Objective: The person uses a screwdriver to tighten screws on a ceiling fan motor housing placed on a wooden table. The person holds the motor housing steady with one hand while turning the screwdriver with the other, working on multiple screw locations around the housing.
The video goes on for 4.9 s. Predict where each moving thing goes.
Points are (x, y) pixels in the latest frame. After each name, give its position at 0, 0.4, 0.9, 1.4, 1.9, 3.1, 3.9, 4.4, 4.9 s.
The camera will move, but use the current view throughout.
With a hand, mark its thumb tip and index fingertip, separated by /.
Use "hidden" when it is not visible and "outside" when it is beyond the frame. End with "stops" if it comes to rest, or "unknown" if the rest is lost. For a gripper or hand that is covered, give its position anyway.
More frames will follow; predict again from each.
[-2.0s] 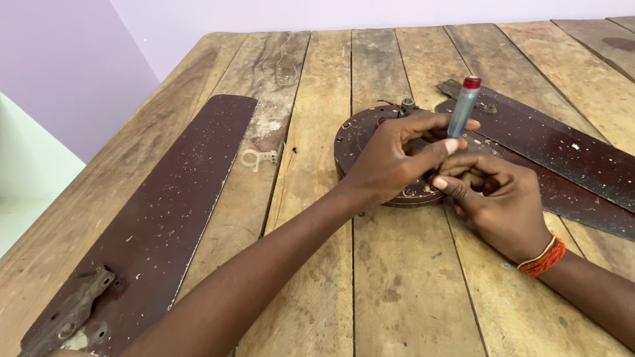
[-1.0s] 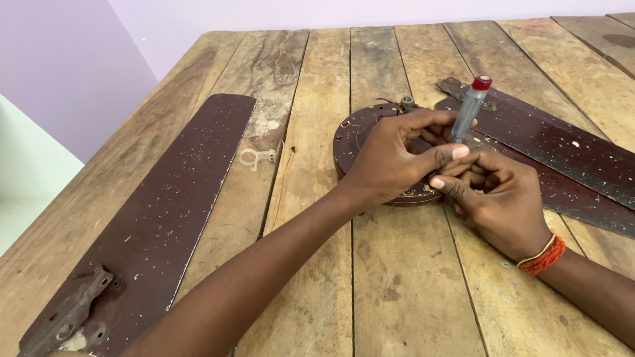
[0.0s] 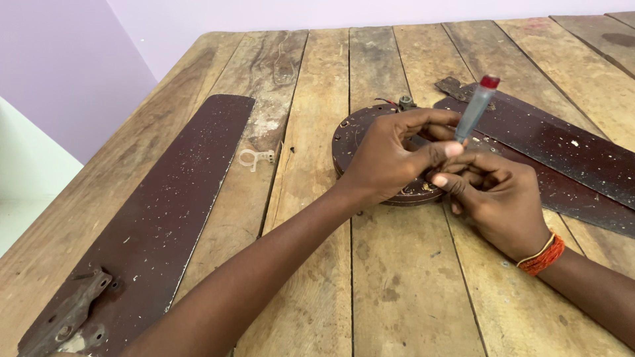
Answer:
blue tester screwdriver with red cap: (464, 132) (468, 130) (497, 108) (555, 146) (531, 163) (474, 133) (467, 140) (454, 148) (459, 146)
left hand: (456, 151)/(462, 128) (460, 150)/(467, 123) (447, 147)/(465, 122) (442, 147)/(468, 125) (453, 148)/(460, 142) (401, 110)/(411, 92) stops
right hand: (439, 179)/(437, 172) (440, 179)/(438, 177) (475, 152)/(474, 133) (519, 136)/(490, 142) (478, 154)/(463, 148) (481, 144)/(481, 129) (471, 149)/(474, 135) (465, 154)/(466, 148) (459, 156)/(464, 140)

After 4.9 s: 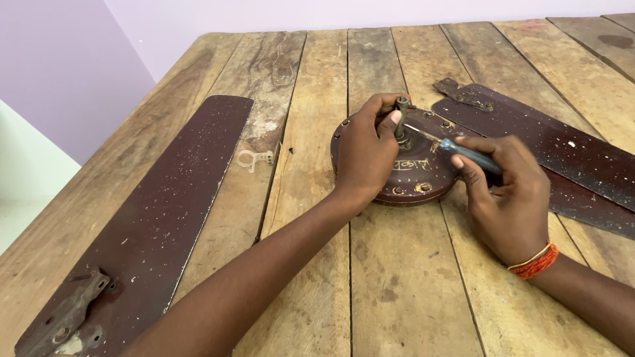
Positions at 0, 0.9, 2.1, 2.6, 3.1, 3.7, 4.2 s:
blue tester screwdriver with red cap: (456, 149) (456, 148) (445, 157) (443, 158) (444, 157) (472, 139) (446, 154)
left hand: (397, 111)/(404, 96) (399, 112)/(403, 98) (388, 127)/(406, 93) (384, 124)/(395, 102) (379, 126)/(402, 112) (384, 130)/(387, 107) (379, 136)/(386, 117)
right hand: (457, 158)/(461, 142) (455, 158)/(458, 138) (447, 161)/(449, 149) (439, 164)/(445, 150) (440, 161)/(449, 149) (470, 139)/(474, 138) (443, 160)/(448, 147)

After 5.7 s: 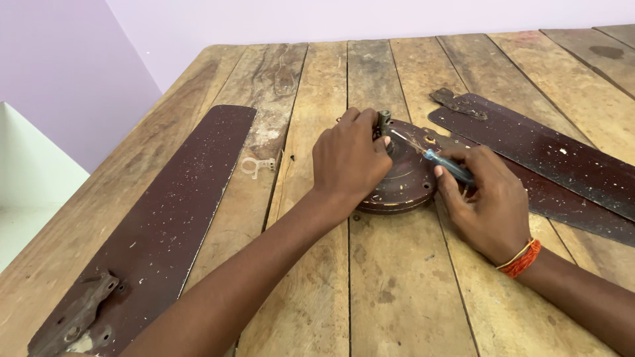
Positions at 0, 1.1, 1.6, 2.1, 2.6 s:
blue tester screwdriver with red cap: (440, 161) (446, 159) (439, 158) (444, 120) (427, 120)
round maroon fan motor housing: (384, 165) (373, 155) stops
left hand: (383, 142)/(372, 126) (369, 152)/(368, 198) (375, 154)/(379, 195) (390, 116)/(408, 161) (387, 109)/(397, 159)
right hand: (439, 170)/(446, 156) (450, 151)/(444, 196) (437, 164)/(436, 206) (440, 125)/(429, 170) (424, 125)/(406, 162)

